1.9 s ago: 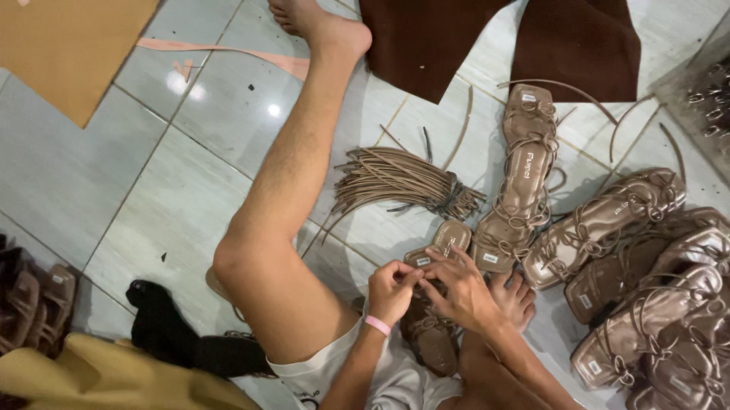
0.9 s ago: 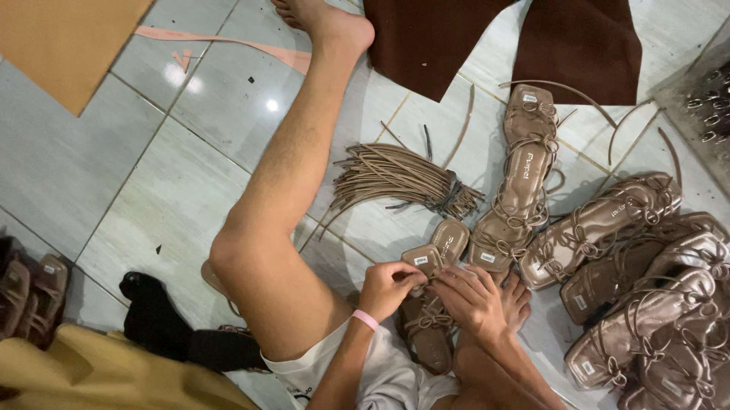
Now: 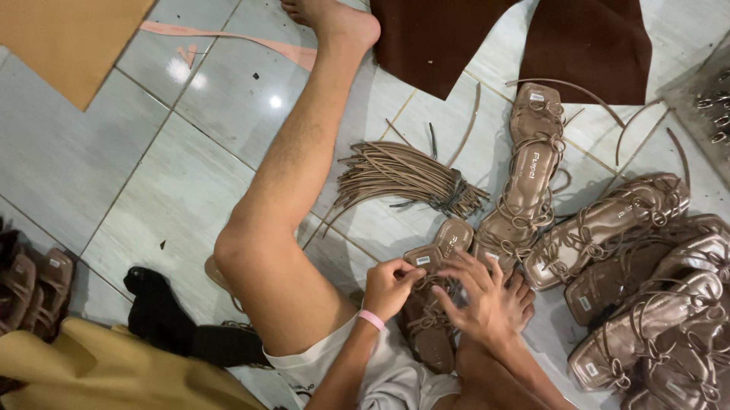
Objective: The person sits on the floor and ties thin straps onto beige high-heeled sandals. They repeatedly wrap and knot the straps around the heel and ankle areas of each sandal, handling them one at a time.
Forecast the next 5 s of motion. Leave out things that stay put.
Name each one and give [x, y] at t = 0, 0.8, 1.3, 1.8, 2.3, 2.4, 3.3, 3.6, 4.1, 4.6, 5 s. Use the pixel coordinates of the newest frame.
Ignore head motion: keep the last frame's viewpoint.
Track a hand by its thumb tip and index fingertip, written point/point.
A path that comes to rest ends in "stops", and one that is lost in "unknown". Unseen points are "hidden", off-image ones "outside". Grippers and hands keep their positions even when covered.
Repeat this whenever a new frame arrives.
left hand: [420, 270]/[415, 271] [421, 271]/[417, 271] [433, 286]/[424, 273] [433, 284]/[419, 266] [421, 291]/[401, 261] [419, 296]/[410, 271] [427, 289]/[421, 268] [415, 294]/[412, 258] [420, 291]/[414, 271] stops
right hand: [437, 290]/[442, 272] [433, 291]/[433, 279] [439, 277]/[430, 265] [438, 276]/[434, 264] [450, 263]/[446, 247] [456, 268]/[452, 256] [442, 284]/[439, 273] [448, 283]/[446, 268] [445, 287]/[446, 266] [443, 288]/[440, 269] [437, 288]/[438, 262]

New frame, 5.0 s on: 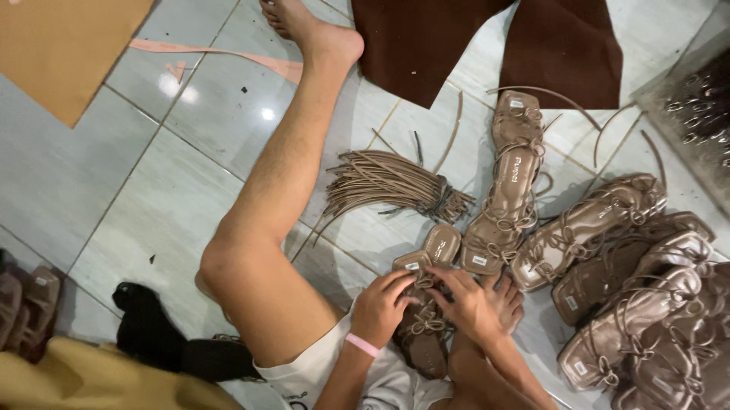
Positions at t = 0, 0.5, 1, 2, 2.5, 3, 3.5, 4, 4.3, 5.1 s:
beige strappy sandal: [420, 315] [503, 279] [547, 234] [551, 225] stops
beige strappy sandal: [439, 249] [439, 249] [424, 278] [438, 286] [429, 285] [423, 280] [406, 269] [431, 263] [434, 268] [423, 276]
thin beige strap: hidden hidden hidden hidden [434, 151] [517, 172] [481, 245] [472, 245] [494, 225] [448, 228]
left hand: [413, 301]/[412, 276] [381, 271]/[373, 260] [417, 312]/[420, 283] [410, 310]/[419, 295] [410, 306]/[412, 298] [403, 283]/[396, 263] [383, 268]/[393, 258] [438, 283]/[435, 276] [406, 286]/[401, 276] [410, 299]/[420, 276]
right hand: [430, 293]/[430, 267] [540, 273]/[549, 267] [587, 239]/[612, 228] [435, 176]/[437, 163] [435, 152]/[436, 146] [508, 180]/[503, 178] [507, 241]/[511, 236] [499, 237]/[506, 229] [493, 231]/[501, 225] [447, 231]/[451, 215]

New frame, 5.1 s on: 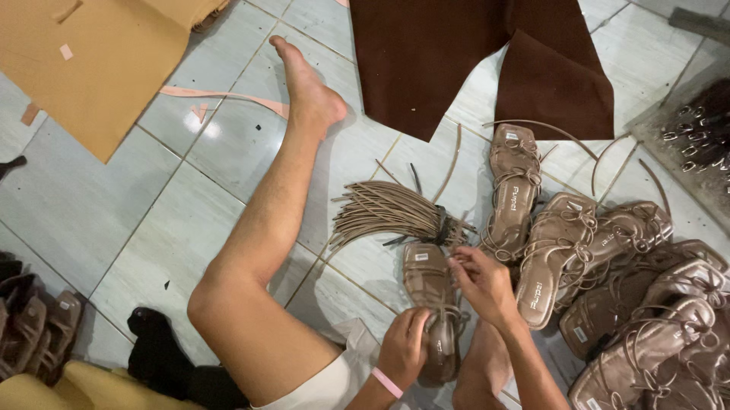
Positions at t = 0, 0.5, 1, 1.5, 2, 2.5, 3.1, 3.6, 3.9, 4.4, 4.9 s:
beige strappy sandal: [431, 310] [431, 311] [429, 312] [431, 315] [434, 310] [430, 307] [422, 272] stops
thin beige strap: [455, 261] [457, 260] [443, 270] [439, 256] [448, 306] [470, 360] [451, 276] [454, 280] [467, 305] [453, 299] [464, 299]
left hand: [419, 335]/[428, 310] [422, 335]/[432, 326] [422, 341]/[433, 328] [430, 341]/[437, 333] [440, 320]/[442, 314] [436, 314]/[440, 312] [436, 280]/[443, 271] [437, 284]/[438, 277] [438, 285]/[440, 279] [437, 284]/[434, 280] [432, 276]/[427, 274]
right hand: [454, 264]/[457, 248] [465, 252]/[471, 243] [449, 263]/[450, 249] [439, 273]/[439, 258] [461, 311]/[454, 299] [498, 291]/[466, 296] [458, 290]/[454, 274] [467, 295]/[465, 280] [463, 303]/[460, 296] [459, 308]/[454, 304] [475, 336]/[475, 319]

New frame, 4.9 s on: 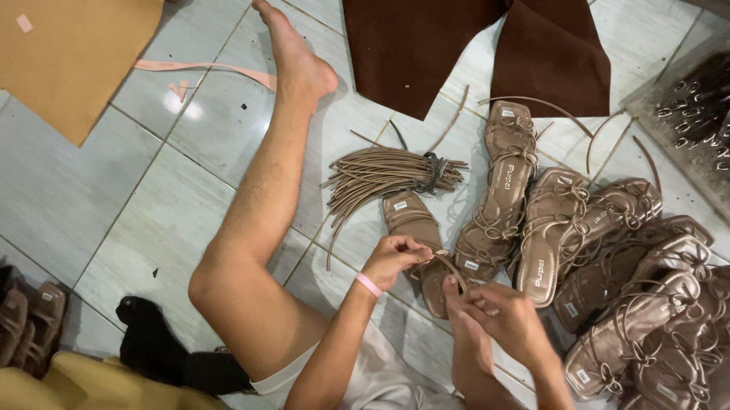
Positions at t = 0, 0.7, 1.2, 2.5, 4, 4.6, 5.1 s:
thin beige strap: [456, 276] [427, 269] [428, 267] [450, 269] [457, 283] [459, 281] [460, 289]
right hand: [467, 312]/[468, 296] [428, 295]/[420, 289] [427, 296]/[415, 282] [475, 278]/[473, 281] [460, 288]/[450, 291] [450, 278]/[442, 271] [454, 283]/[444, 280]

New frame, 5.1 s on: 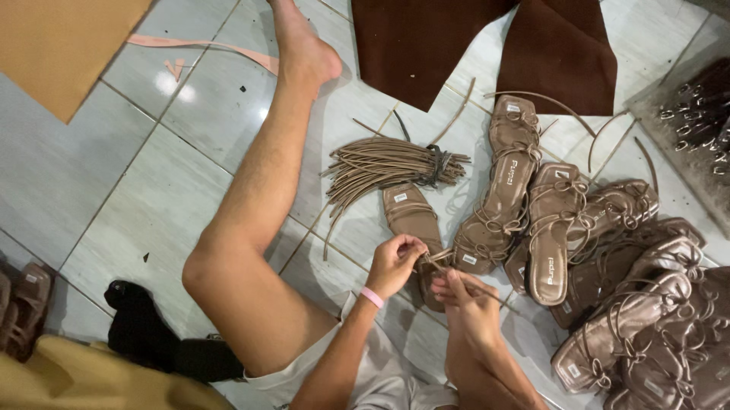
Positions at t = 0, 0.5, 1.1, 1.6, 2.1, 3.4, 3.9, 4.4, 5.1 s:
thin beige strap: [462, 280] [462, 277] [462, 282] [465, 290] [467, 268] [441, 264] [438, 264] [438, 258] [439, 256]
left hand: [427, 247]/[426, 243] [424, 265]/[435, 246] [431, 270]/[435, 250] [429, 263]/[434, 253] stops
right hand: [455, 274]/[445, 271] [451, 273]/[438, 271] [451, 280]/[441, 277] [446, 281]/[439, 278] [492, 268]/[487, 251] [454, 279]/[450, 262] [452, 272]/[444, 256] [456, 260]/[454, 250] [452, 256]/[450, 241]

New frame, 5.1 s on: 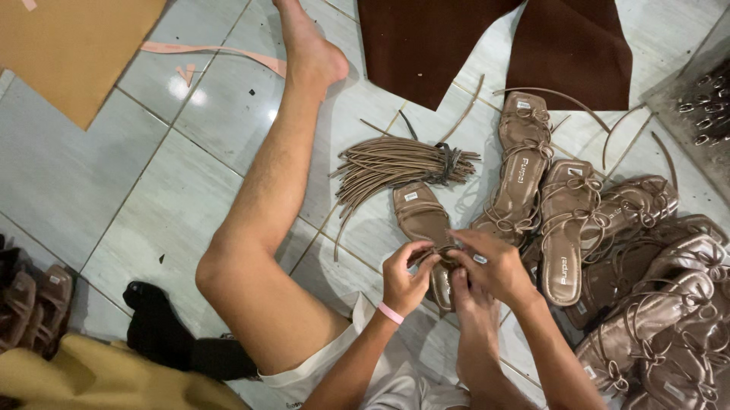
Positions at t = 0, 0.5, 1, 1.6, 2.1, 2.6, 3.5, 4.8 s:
beige strappy sandal: [429, 244] [429, 243] [424, 248] [439, 260] [455, 255] [451, 262] [444, 266] [444, 273]
thin beige strap: [446, 254] [442, 252] [430, 254] [446, 268] [457, 271] [458, 273] [460, 280] [466, 283]
left hand: [438, 258]/[431, 245] [434, 255]/[429, 245] [424, 255]/[430, 253] [432, 271]/[442, 251] [455, 282]/[460, 274] [455, 276]/[458, 264] [464, 291]/[467, 282] [466, 292]/[470, 281]
right hand: [459, 254]/[457, 238] [462, 256]/[454, 243] [452, 259]/[439, 248] [463, 292]/[467, 270] [478, 288]/[472, 289] [496, 280]/[488, 265] [490, 293]/[481, 279] [487, 304]/[490, 287]

